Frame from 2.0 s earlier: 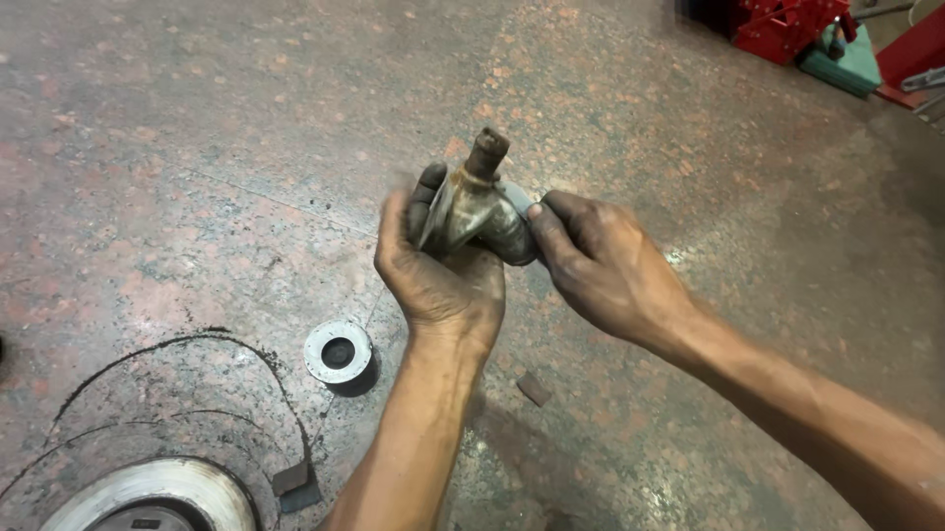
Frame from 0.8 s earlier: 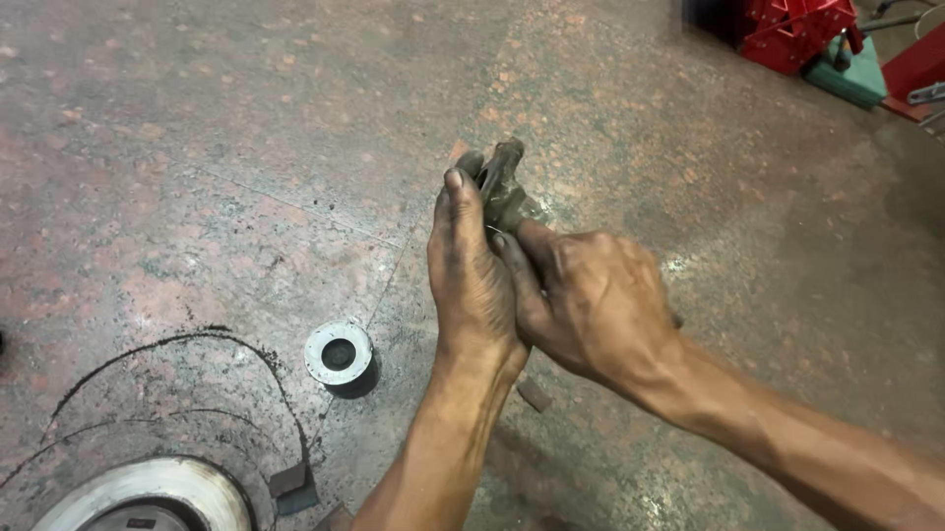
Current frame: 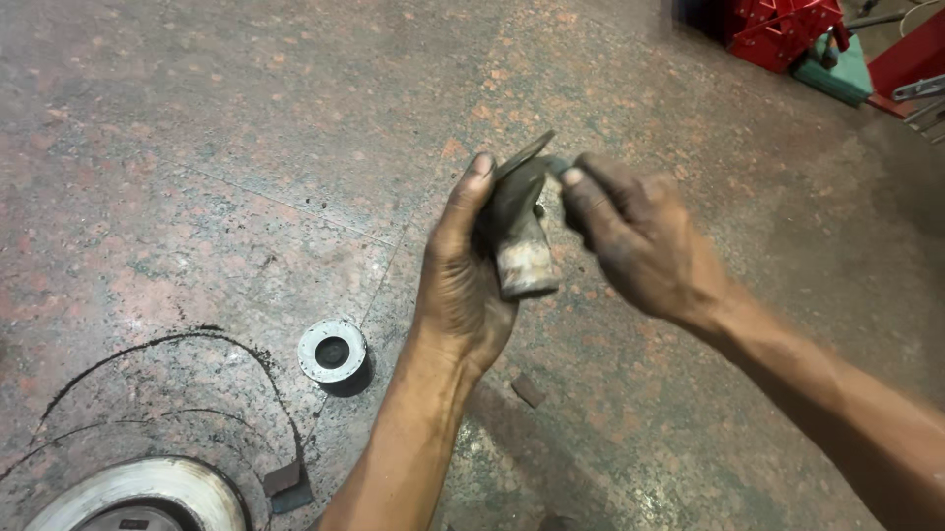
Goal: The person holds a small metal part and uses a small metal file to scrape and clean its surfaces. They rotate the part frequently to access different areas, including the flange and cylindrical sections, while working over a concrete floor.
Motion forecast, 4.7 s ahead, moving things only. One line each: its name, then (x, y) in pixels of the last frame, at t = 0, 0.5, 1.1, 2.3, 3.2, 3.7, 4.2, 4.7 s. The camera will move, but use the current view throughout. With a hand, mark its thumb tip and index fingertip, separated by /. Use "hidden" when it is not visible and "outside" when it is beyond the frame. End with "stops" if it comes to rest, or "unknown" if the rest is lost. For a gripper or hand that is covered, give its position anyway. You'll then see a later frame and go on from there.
flanged metal pipe housing: (520, 224) (514, 240) (512, 243) (506, 227) (507, 245) (496, 220) (503, 243) (512, 251)
small thin metal file: (558, 168) (539, 225) (550, 199) hidden (544, 191) (599, 264) (581, 188) (603, 256)
left hand: (483, 172)/(525, 171) (476, 173)/(511, 189) (433, 168)/(509, 211) (405, 203)/(492, 206) (384, 189)/(442, 202) (391, 196)/(478, 198) (408, 166)/(474, 188) (427, 172)/(529, 220)
right hand: (579, 186)/(568, 218) (549, 234)/(560, 263) (566, 211)/(589, 238) (539, 229)/(562, 260) (556, 202)/(590, 241) (514, 243)/(544, 264) (600, 210)/(588, 230) (538, 251)/(559, 276)

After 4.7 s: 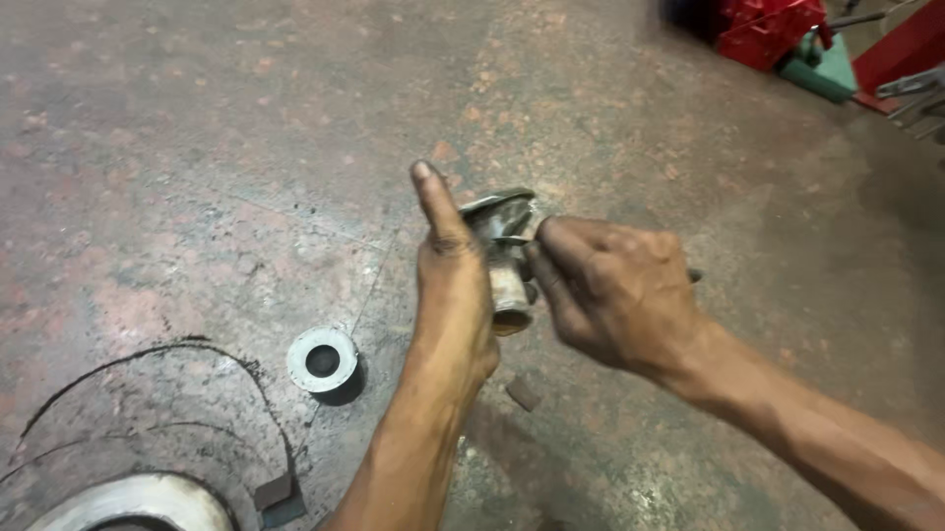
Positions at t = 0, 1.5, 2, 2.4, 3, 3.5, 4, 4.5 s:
flanged metal pipe housing: (505, 251) (457, 310) (446, 323) (439, 332) (439, 322) (439, 319) stops
small thin metal file: (598, 255) (512, 304) (494, 312) stops
left hand: (417, 171)/(522, 219) (452, 297)/(412, 289) (419, 298)/(406, 298) (416, 317)/(420, 315) (407, 303)/(433, 304) (426, 301)/(414, 299) (413, 308)/(408, 302) (415, 310)/(410, 303)
right hand: (532, 251)/(553, 276) (474, 298)/(467, 291) (455, 307)/(452, 303) (448, 316)/(445, 306) (460, 319)/(452, 305) (456, 320)/(452, 305) stops

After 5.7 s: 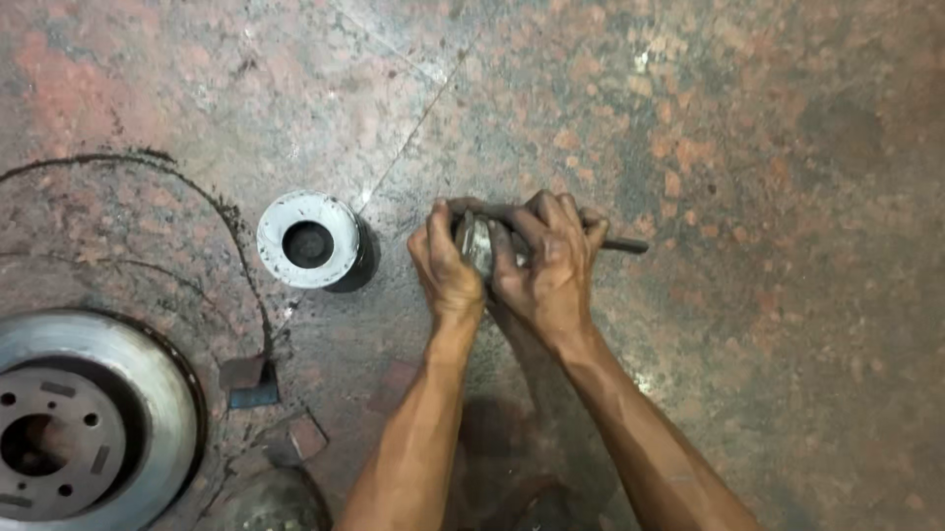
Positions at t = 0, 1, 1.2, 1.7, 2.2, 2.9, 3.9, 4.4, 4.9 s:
flanged metal pipe housing: (478, 248) (485, 292) (500, 307) (542, 324) (554, 357) (590, 370) (640, 419) (639, 397) (662, 441)
small thin metal file: (561, 230) (569, 284) (599, 307) (721, 399) (778, 489) (838, 498) (861, 478) (879, 470) (875, 458)
left hand: (443, 212)/(476, 214) (425, 256)/(475, 251) (414, 266)/(502, 249) (408, 300)/(550, 261) (427, 322)/(559, 285) (464, 330)/(588, 296) (491, 366)/(646, 340) (485, 334)/(650, 313) (524, 377)/(674, 337)
right hand: (499, 237)/(505, 221) (501, 277)/(499, 259) (514, 317)/(510, 293) (570, 363)/(580, 344) (589, 427)/(608, 414) (641, 443)/(668, 422) (686, 446)/(703, 414) (686, 440)/(693, 414) (695, 416)/(704, 385)

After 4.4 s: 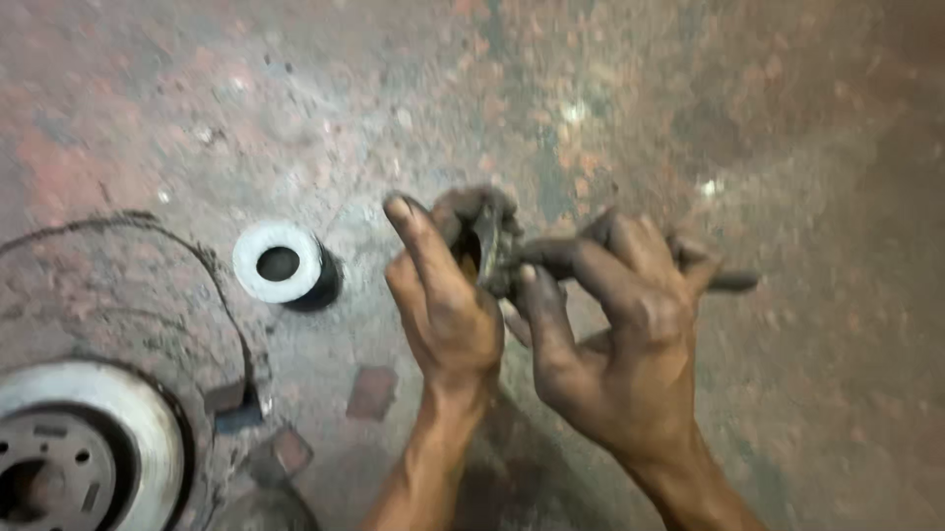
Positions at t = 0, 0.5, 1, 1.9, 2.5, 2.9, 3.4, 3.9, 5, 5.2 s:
flanged metal pipe housing: (498, 260) (514, 283) (508, 261) (512, 277) (546, 305) (537, 299) (528, 295) (522, 302) (541, 308) (532, 318)
small thin metal file: (632, 268) (643, 273) (639, 274) (636, 288) (650, 294) (677, 309) (668, 300) (656, 308) (666, 267) (674, 311)
left hand: (387, 215)/(503, 215) (410, 231)/(522, 229) (408, 226)/(513, 220) (395, 232)/(508, 228) (425, 254)/(549, 248) (428, 260)/(540, 264) (403, 243)/(513, 290) (377, 286)/(361, 254) (419, 305)/(431, 208) (369, 290)/(496, 218)
right hand: (532, 284)/(530, 262) (543, 277)/(543, 254) (543, 288)/(541, 265) (544, 305)/(542, 275) (573, 295)/(575, 273) (553, 312)/(562, 302) (551, 313)/(554, 288) (552, 307)/(554, 284) (572, 272)/(578, 252) (589, 307)/(591, 295)

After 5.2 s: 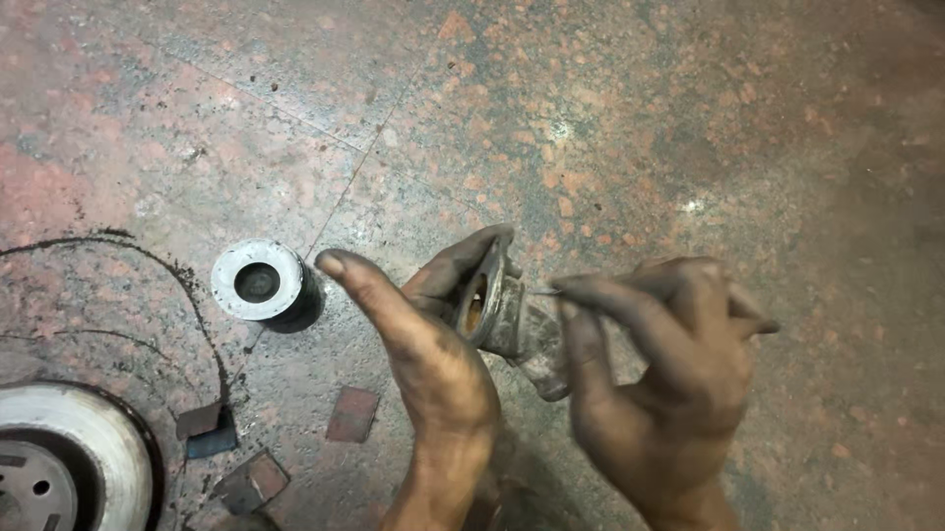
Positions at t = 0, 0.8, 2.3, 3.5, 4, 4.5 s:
flanged metal pipe housing: (511, 319) (528, 345) (506, 327) (522, 253) (510, 265) (496, 267)
small thin metal file: (654, 308) (662, 322) (635, 315) (546, 260) (514, 292) (521, 275)
left hand: (338, 293)/(474, 216) (368, 296)/(530, 268) (347, 275)/(502, 262) (478, 255)/(456, 189) (446, 242)/(500, 205) (404, 257)/(443, 232)
right hand: (569, 305)/(570, 293) (566, 324)/(569, 297) (529, 329)/(535, 305) (548, 282)/(548, 270) (532, 307)/(534, 288) (553, 312)/(550, 279)

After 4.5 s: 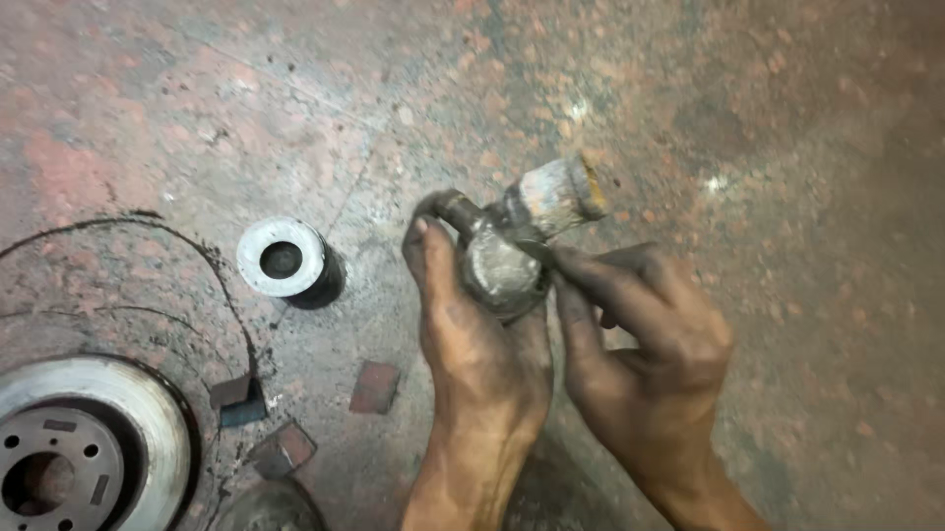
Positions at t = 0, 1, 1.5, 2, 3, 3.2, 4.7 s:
flanged metal pipe housing: (512, 243) (506, 228) (507, 236) (517, 241) (518, 260) (529, 247) (508, 271)
small thin metal file: (537, 251) (541, 279) (538, 267) (565, 274) (536, 267) (518, 309) (538, 325)
left hand: (422, 235)/(459, 210) (396, 233)/(449, 200) (452, 253)/(489, 228) (450, 239)/(460, 210) (454, 251)/(437, 223) (453, 241)/(446, 204) (368, 286)/(413, 235)
right hand: (569, 288)/(566, 255) (547, 299)/(545, 273) (554, 291)/(556, 268) (581, 276)/(571, 268) (552, 292)/(543, 282) (552, 332)/(547, 300) (539, 323)/(535, 308)

